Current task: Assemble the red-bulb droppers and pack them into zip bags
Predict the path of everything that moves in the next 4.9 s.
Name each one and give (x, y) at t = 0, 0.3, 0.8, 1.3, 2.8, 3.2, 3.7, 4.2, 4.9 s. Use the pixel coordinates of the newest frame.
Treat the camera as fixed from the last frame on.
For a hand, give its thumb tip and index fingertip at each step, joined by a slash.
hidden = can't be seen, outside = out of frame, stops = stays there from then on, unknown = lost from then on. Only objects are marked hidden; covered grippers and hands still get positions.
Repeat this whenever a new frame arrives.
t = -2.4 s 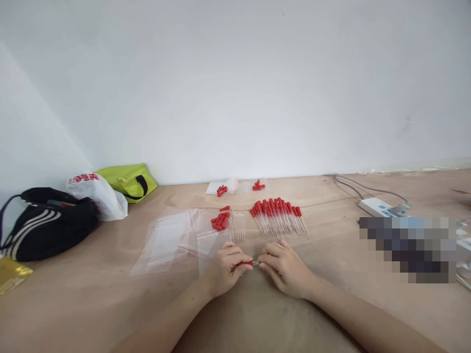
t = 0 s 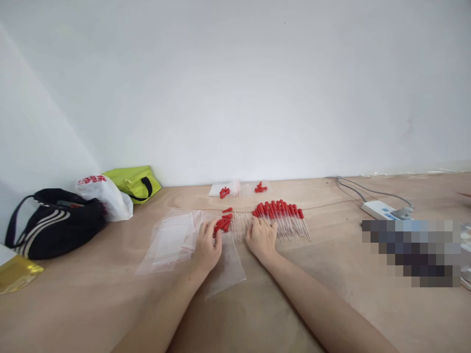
red rubber bulb: (216, 228) (241, 252) (246, 256) (245, 261) (246, 244) (248, 212) stops
clear glass dropper tube: (247, 227) (257, 234) (261, 253) (259, 259) (258, 250) (252, 224) hidden hidden (255, 225)
red rubber bulb: hidden hidden hidden hidden hidden (217, 222) (218, 223) (234, 225) (237, 243)
clear glass dropper tube: hidden hidden hidden hidden hidden hidden (245, 227) (254, 227) (253, 243)
left hand: (218, 231)/(221, 221) (243, 253)/(246, 255) (249, 258)/(252, 257) (248, 259)/(253, 262) (243, 254)/(244, 239) (231, 249)/(231, 245) (220, 226)/(222, 225) (231, 230)/(235, 226) (240, 246)/(243, 247)
right hand: (253, 226)/(251, 222) (268, 241)/(259, 238) (271, 255)/(264, 257) (267, 257)/(259, 260) (262, 250)/(261, 255) (254, 218)/(256, 221) (250, 225)/(253, 228) (258, 230)/(253, 230) (263, 247)/(256, 251)

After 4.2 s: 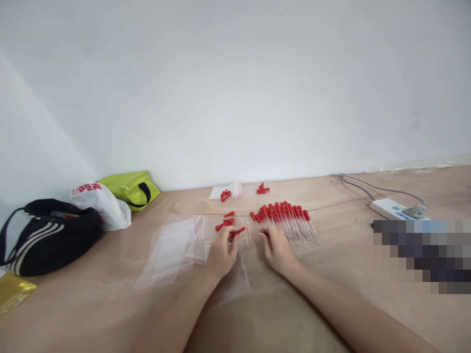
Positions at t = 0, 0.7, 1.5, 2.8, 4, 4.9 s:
red rubber bulb: (238, 231) (242, 251) (246, 262) (258, 218) stops
clear glass dropper tube: (259, 232) (259, 250) (260, 258) (263, 230) hidden (265, 232)
red rubber bulb: hidden (231, 233) (231, 233) (231, 233) (225, 243) (243, 254)
clear glass dropper tube: hidden hidden hidden hidden (264, 239) (258, 254)
left hand: (235, 237)/(238, 232) (245, 253)/(248, 254) (249, 262)/(252, 271) (227, 246)/(228, 239) (226, 245)/(227, 240) (244, 255)/(251, 256)
right hand: (264, 236)/(258, 235) (269, 254)/(263, 258) (269, 255)/(259, 259) (265, 225)/(263, 224) (269, 242)/(264, 245) (271, 255)/(258, 257)

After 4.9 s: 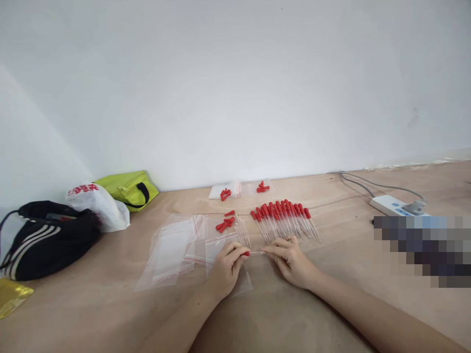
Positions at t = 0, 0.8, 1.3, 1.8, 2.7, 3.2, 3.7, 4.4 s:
red rubber bulb: (245, 253) (245, 265) (245, 267) (244, 253) (250, 216) stops
clear glass dropper tube: (259, 252) (260, 262) (259, 266) (259, 258) hidden hidden (258, 230) (258, 230)
red rubber bulb: hidden hidden hidden (222, 229) (222, 228) (226, 230) (226, 234) (242, 248)
clear glass dropper tube: hidden hidden hidden hidden (248, 233) (252, 231) (269, 241) (262, 244)
left hand: (246, 254)/(252, 255) (254, 266)/(253, 269) (255, 267)/(254, 272) (247, 256)/(247, 245) (221, 232)/(223, 227) (219, 234)/(224, 229) (224, 238)/(237, 222) (247, 250)/(248, 248)
right hand: (272, 253)/(260, 255) (269, 260)/(267, 267) (264, 262)/(266, 275) (262, 257)/(265, 264) (251, 228)/(253, 232) (255, 228)/(256, 229) (279, 250)/(266, 242) (273, 251)/(263, 249)

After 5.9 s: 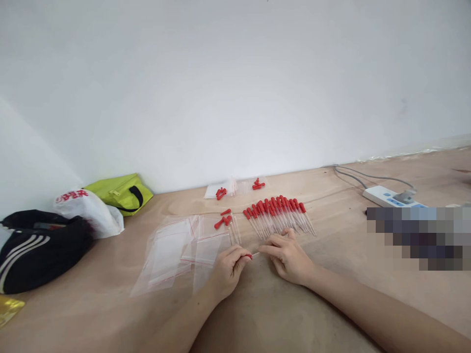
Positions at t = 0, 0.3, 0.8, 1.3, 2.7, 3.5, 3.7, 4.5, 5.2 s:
red rubber bulb: (247, 257) (244, 259) (246, 258) (244, 221) (238, 218) stops
clear glass dropper tube: (260, 252) (259, 256) (259, 256) (252, 234) (247, 231) stops
red rubber bulb: (218, 225) (218, 225) (218, 225) (218, 225) (218, 225) (214, 216) (207, 217) (241, 253) (241, 253)
clear glass dropper tube: (238, 231) (238, 231) (238, 231) (238, 231) (256, 240) (262, 239) (261, 242) (256, 249) (255, 252)
clear zip bag: (212, 265) (212, 265) (212, 265) (212, 265) (193, 277) stops
left hand: (249, 255)/(252, 262) (252, 259)/(252, 264) (252, 258)/(254, 262) (227, 240)/(227, 235) (213, 226)/(211, 224) (212, 218)/(218, 213) (211, 217)/(214, 217) (244, 255)/(248, 257) (243, 254)/(248, 261)
right hand: (275, 254)/(255, 252) (268, 257)/(260, 260) (260, 256)/(256, 262) (252, 231)/(251, 228) (264, 245)/(268, 250) (270, 243)/(274, 248) (271, 243)/(271, 248) (265, 254)/(255, 251) (265, 255)/(256, 252)

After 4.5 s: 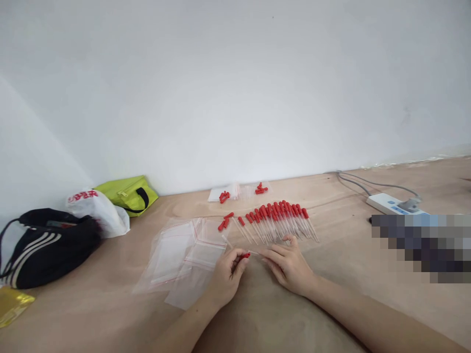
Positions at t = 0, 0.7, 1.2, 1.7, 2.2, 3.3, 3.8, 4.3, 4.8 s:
red rubber bulb: (244, 256) (244, 256) (248, 265) (248, 269) (254, 220) (252, 217) hidden hidden hidden
clear glass dropper tube: (259, 253) (259, 256) (262, 262) (260, 268) (259, 231) hidden hidden hidden hidden
red rubber bulb: (222, 227) (222, 227) (222, 227) (222, 227) (222, 227) (222, 227) (217, 223) (246, 257) (245, 264)
clear glass dropper tube: (245, 235) (245, 235) (245, 235) (245, 235) (245, 235) (251, 235) (273, 247) (263, 255) (260, 263)
left hand: (247, 259)/(250, 260) (246, 258)/(251, 264) (251, 266)/(255, 272) (252, 269)/(255, 272) (234, 251)/(230, 241) (231, 251)/(233, 239) (218, 224)/(219, 224) (245, 262)/(252, 256) (246, 264)/(251, 269)
right hand: (267, 258)/(258, 255) (268, 260)/(258, 256) (272, 259)/(260, 262) (265, 264)/(263, 274) (260, 228)/(259, 228) (257, 231)/(259, 234) (280, 253)/(276, 254) (273, 259)/(264, 259) (268, 265)/(257, 264)

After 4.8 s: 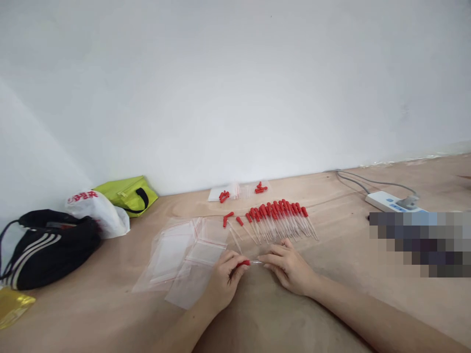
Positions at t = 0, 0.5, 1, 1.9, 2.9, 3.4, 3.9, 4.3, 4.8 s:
red rubber bulb: (245, 263) (247, 273) (248, 278) (244, 216) stops
clear glass dropper tube: (260, 262) (261, 268) (262, 276) (252, 229) stops
red rubber bulb: (225, 223) (225, 223) (225, 223) (225, 223) (221, 216) (246, 260) (245, 261) (249, 264) (250, 270)
clear glass dropper tube: (235, 240) (235, 240) (235, 240) (235, 240) (258, 233) (270, 251) (264, 256) (265, 262) (266, 265)
left hand: (246, 263)/(251, 267) (253, 273)/(255, 280) (255, 277)/(254, 284) (228, 252)/(227, 243) (220, 217)/(221, 212) (249, 266)/(244, 264) (248, 266)/(246, 262) (250, 265)/(257, 268) (252, 272)/(256, 275)
right hand: (268, 263)/(257, 263) (269, 267)/(261, 273) (264, 273)/(261, 280) (247, 223)/(249, 224) (260, 242)/(253, 235) (274, 255)/(270, 260) (267, 261)/(263, 264) (268, 260)/(258, 265) (266, 265)/(265, 273)

